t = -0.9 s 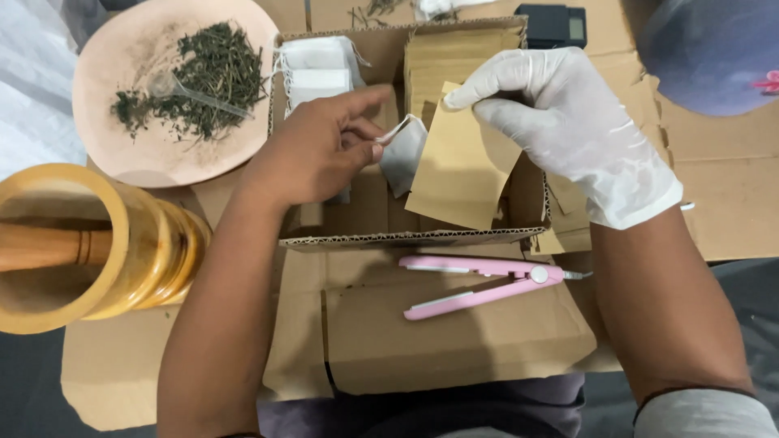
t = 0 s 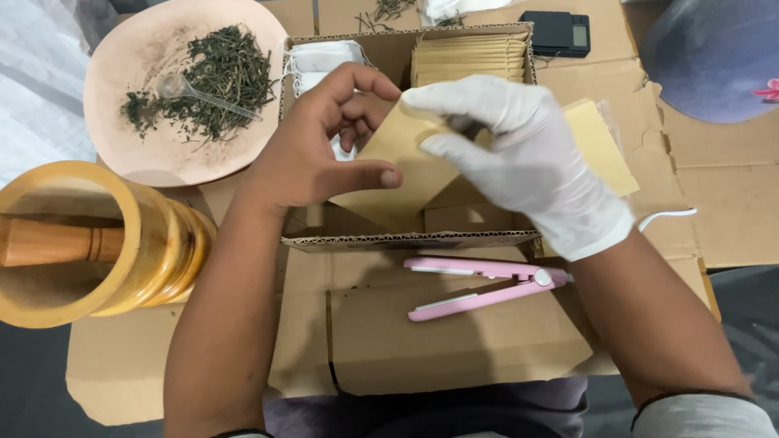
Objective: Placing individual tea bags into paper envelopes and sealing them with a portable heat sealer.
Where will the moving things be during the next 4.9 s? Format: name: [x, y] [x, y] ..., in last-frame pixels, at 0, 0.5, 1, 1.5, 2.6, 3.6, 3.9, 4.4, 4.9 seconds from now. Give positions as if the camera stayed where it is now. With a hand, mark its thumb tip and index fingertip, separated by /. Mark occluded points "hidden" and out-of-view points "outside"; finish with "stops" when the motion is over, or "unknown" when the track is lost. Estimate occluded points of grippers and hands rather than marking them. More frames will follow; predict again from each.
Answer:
tan paper envelope: [408, 158] [406, 172] [401, 180] [404, 183] [410, 181] [390, 148] [391, 149] [406, 113] [400, 114]
left hand: [403, 178]/[392, 104] [394, 164]/[391, 117] [398, 167]/[392, 128] [402, 166]/[388, 147] [401, 162]/[389, 158] [391, 140]/[386, 132] [395, 146]/[410, 114] [397, 143]/[391, 92] [391, 133]/[392, 91]
right hand: [423, 141]/[414, 99] [425, 154]/[420, 85] [427, 154]/[409, 112] [417, 160]/[406, 122] [408, 175]/[407, 152] [435, 130]/[445, 128] [426, 154]/[428, 116] [443, 113]/[451, 107] [432, 131]/[436, 108]

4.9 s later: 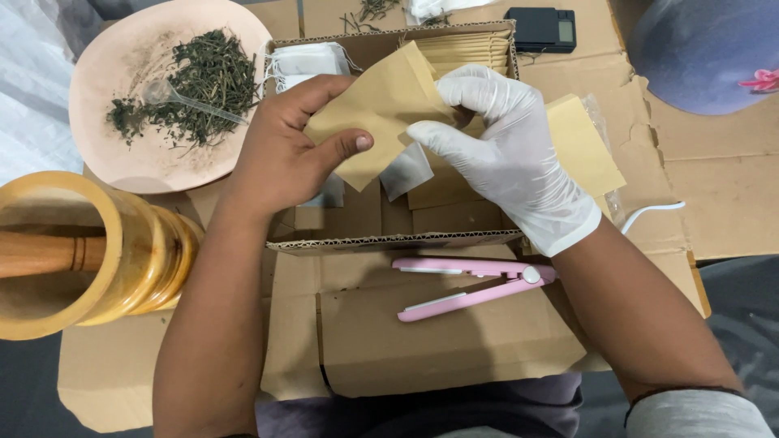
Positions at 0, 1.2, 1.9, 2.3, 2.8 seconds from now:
left hand: [372, 134]/[372, 91] [381, 185]/[375, 58] [427, 209]/[375, 51] [411, 172]/[372, 65] [420, 168]/[372, 66]
right hand: [412, 131]/[416, 108] [426, 106]/[409, 109] [414, 139]/[398, 145] [416, 163]/[391, 126] [405, 159]/[396, 146]

